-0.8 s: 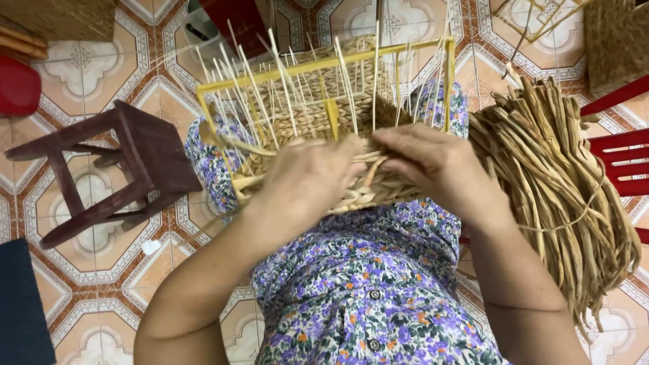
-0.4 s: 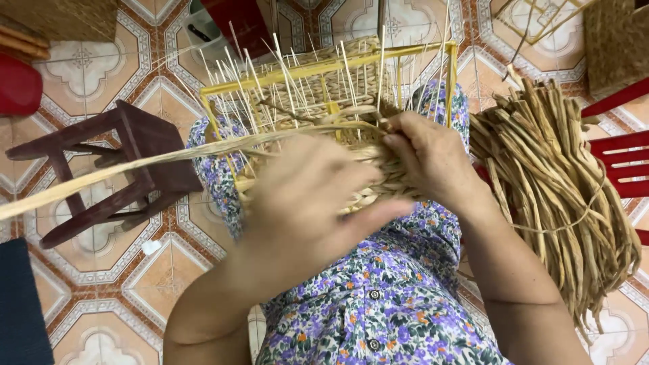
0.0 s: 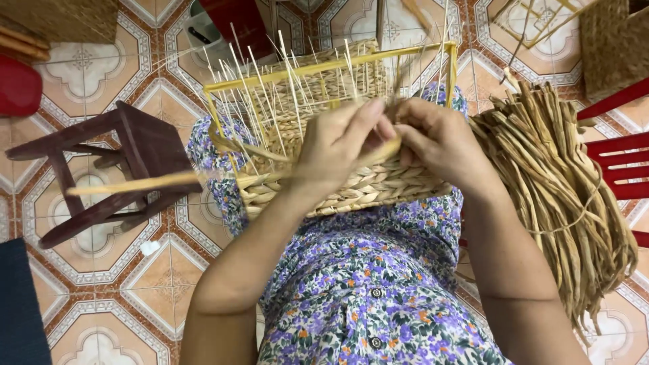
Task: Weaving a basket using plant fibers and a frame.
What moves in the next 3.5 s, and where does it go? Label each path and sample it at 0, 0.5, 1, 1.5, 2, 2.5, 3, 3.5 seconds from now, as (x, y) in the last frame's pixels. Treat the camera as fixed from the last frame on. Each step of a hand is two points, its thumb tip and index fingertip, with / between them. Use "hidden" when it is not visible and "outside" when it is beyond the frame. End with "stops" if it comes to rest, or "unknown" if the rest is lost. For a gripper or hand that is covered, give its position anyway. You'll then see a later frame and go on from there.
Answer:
long thin dried fiber strand: (228, 174) (332, 254) (274, 76) (318, 161) (186, 136) (227, 155) (226, 158) (208, 164)
wide dried fiber strand: (253, 151) (253, 151) (253, 151) (253, 151) (275, 158) (287, 88) (270, 85) (266, 182)
left hand: (376, 110)/(387, 131) (358, 164)/(381, 153) (358, 149)/(350, 123) (347, 189)/(348, 150) (320, 160)/(316, 143) (371, 189)/(360, 165) (372, 138)/(379, 137) (319, 187)/(303, 180)
right hand: (394, 130)/(388, 129) (378, 133)/(373, 126) (381, 144)/(377, 133) (378, 134)/(380, 131) (359, 158)/(360, 142) (369, 137)/(373, 127) (372, 137)/(367, 130) (364, 137)/(366, 137)

